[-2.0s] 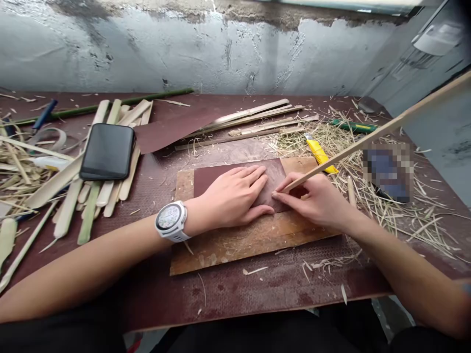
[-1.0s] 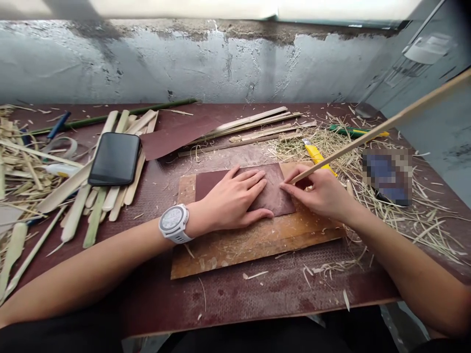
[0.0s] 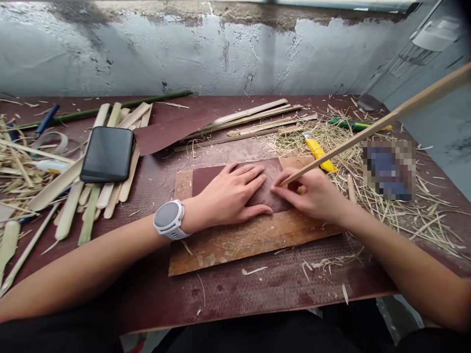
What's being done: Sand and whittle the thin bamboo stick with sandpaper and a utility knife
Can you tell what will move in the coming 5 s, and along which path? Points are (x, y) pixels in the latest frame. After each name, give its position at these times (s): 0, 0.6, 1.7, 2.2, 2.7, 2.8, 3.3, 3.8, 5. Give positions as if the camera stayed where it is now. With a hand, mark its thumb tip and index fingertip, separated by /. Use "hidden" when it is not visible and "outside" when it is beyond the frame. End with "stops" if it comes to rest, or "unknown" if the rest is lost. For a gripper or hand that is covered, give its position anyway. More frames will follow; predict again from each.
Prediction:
thin bamboo stick: (372, 129) (366, 117) (351, 92) (340, 105) (362, 139) (363, 150) (359, 181) (367, 183) (369, 200)
left hand: (272, 214)/(266, 179) (271, 213)/(267, 178) (271, 205)/(269, 181) (273, 201)/(274, 194) (264, 176)/(264, 178) (260, 168)/(259, 175) (265, 176)/(271, 172) (268, 205)/(260, 173) (269, 206)/(259, 175)
right hand: (273, 192)/(274, 191) (278, 182)/(278, 182) (278, 186)/(284, 175) (276, 196)/(285, 182) (281, 179)/(289, 185) (285, 180)/(296, 183) (290, 179)/(275, 165) (292, 184)/(274, 173) (283, 189)/(268, 180)

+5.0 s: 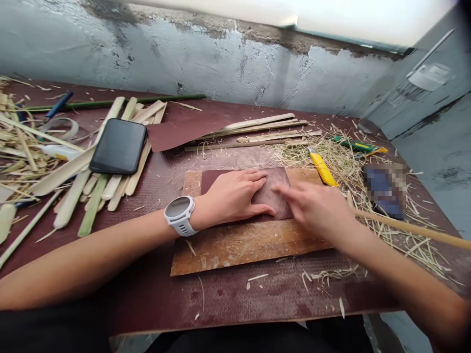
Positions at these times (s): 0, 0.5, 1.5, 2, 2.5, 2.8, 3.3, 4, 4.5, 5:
thin bamboo stick: (372, 216) (371, 209) (369, 207) (371, 211) (373, 222) (385, 233) (374, 206) (367, 215) (375, 200) (368, 182)
left hand: (275, 213)/(267, 181) (276, 215)/(266, 181) (275, 219)/(267, 180) (274, 220)/(266, 182) (274, 219)/(267, 181) (274, 219)/(266, 183) (274, 219)/(268, 181) (274, 218)/(271, 174) (274, 219)/(268, 175) (275, 223)/(267, 180)
right hand: (290, 198)/(274, 187) (289, 196)/(275, 185) (292, 205)/(273, 195) (295, 204)/(278, 193) (299, 206)/(272, 195) (304, 209)/(278, 198) (286, 193)/(272, 186) (289, 197)/(273, 182) (291, 194)/(282, 192) (292, 197)/(289, 201)

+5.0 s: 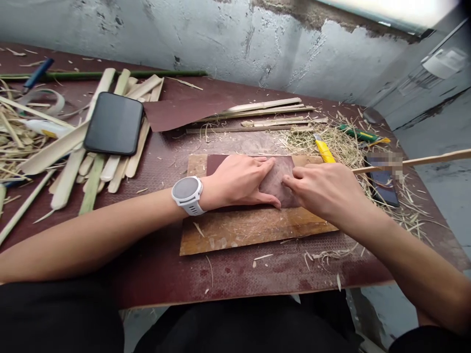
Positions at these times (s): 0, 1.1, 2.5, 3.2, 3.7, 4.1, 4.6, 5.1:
thin bamboo stick: (375, 168) (383, 186) (386, 189) (388, 160) (401, 172) (372, 179) (370, 175) (353, 130)
left hand: (280, 207)/(272, 165) (280, 205)/(273, 168) (280, 203)/(272, 171) (281, 205)/(270, 169) (282, 203)/(276, 167) (290, 214)/(304, 211) (300, 218)/(305, 220) (306, 223)/(305, 218)
right hand: (298, 183)/(294, 187) (290, 188)/(287, 188) (286, 182)/(285, 183) (296, 179)/(291, 183) (298, 176)/(296, 179) (303, 208)/(311, 199) (306, 217)/(317, 203) (306, 184)/(306, 171)

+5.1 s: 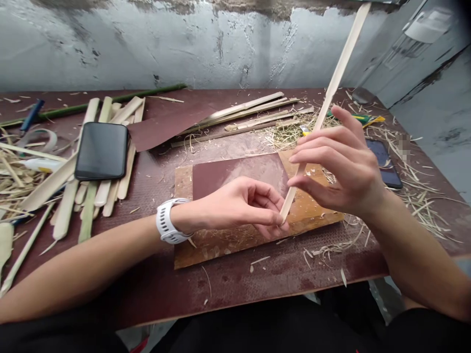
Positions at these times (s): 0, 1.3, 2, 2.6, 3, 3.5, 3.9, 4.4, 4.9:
thin bamboo stick: (321, 119) (334, 128) (269, 125) (241, 123) (256, 158) (358, 81) (382, 81) (383, 107) (357, 154)
left hand: (288, 223)/(288, 217) (285, 195)/(289, 204) (214, 113)/(216, 121) (188, 81)/(181, 95) (253, 140)/(247, 137) (282, 183)/(269, 178) (273, 179)/(268, 187) (259, 164)/(259, 169) (261, 162)/(265, 163)
right hand: (286, 182)/(286, 168) (307, 161)/(280, 159) (324, 137)/(314, 125) (302, 156)/(296, 170) (279, 203)/(285, 207) (292, 164)/(293, 166) (286, 168)/(287, 167) (297, 167)/(296, 154) (291, 166)/(296, 146)

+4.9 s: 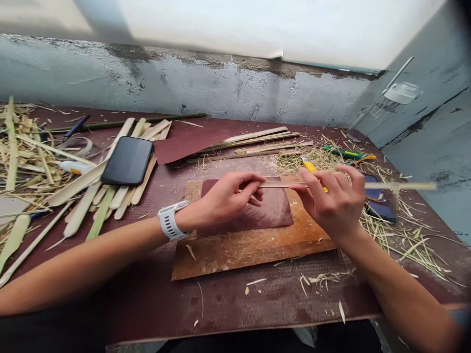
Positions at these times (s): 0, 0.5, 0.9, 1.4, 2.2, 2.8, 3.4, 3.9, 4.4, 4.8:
thin bamboo stick: (346, 185) (348, 196) (343, 192) (335, 191) (300, 235) (229, 238) (214, 234) (209, 222) (214, 215) (208, 218)
yellow utility knife: (311, 170) (311, 170) (311, 170) (311, 170) (311, 170) (317, 176) (345, 169) (313, 180) (312, 163) (292, 175)
left hand: (265, 184)/(269, 185) (269, 185)/(267, 178) (270, 191)/(266, 187) (279, 212)/(279, 209) (270, 174)/(265, 161) (255, 163)/(253, 164) (255, 159)/(252, 162) (256, 177)/(262, 168) (260, 179)/(265, 174) (262, 181)/(259, 185)
right hand: (291, 190)/(296, 173) (300, 186)/(306, 187) (314, 183)/(317, 199) (323, 188)/(326, 204) (283, 224)/(287, 234) (318, 186)/(322, 183) (363, 161)/(352, 171) (327, 197)/(313, 174) (310, 169)/(305, 172) (299, 191)/(291, 192)

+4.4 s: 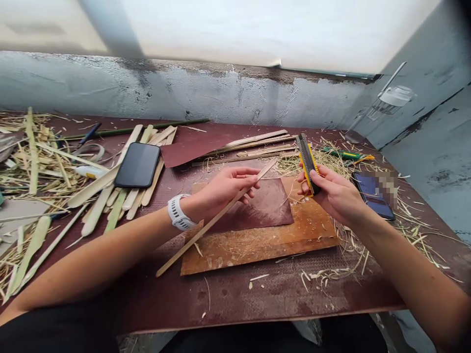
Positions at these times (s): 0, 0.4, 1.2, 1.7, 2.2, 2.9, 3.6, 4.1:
thin bamboo stick: (219, 215) (213, 217) (210, 213) (212, 213) (212, 214) (213, 213) (221, 216) (224, 225)
yellow utility knife: (308, 165) (291, 177) (287, 176) (280, 190) (272, 197) (278, 190) (307, 181) (311, 188)
left hand: (261, 180)/(265, 175) (263, 182)/(260, 186) (257, 173)/(254, 175) (262, 178)/(261, 172) (264, 178)/(261, 174) (266, 177)/(260, 175) (267, 187)/(270, 192) (273, 194)/(275, 194)
right hand: (308, 171)/(303, 173) (297, 191)/(290, 192) (303, 182)/(297, 185) (297, 199)/(283, 198) (282, 220)/(268, 205) (286, 205)/(276, 200) (304, 192)/(303, 182) (304, 194)/(305, 191)

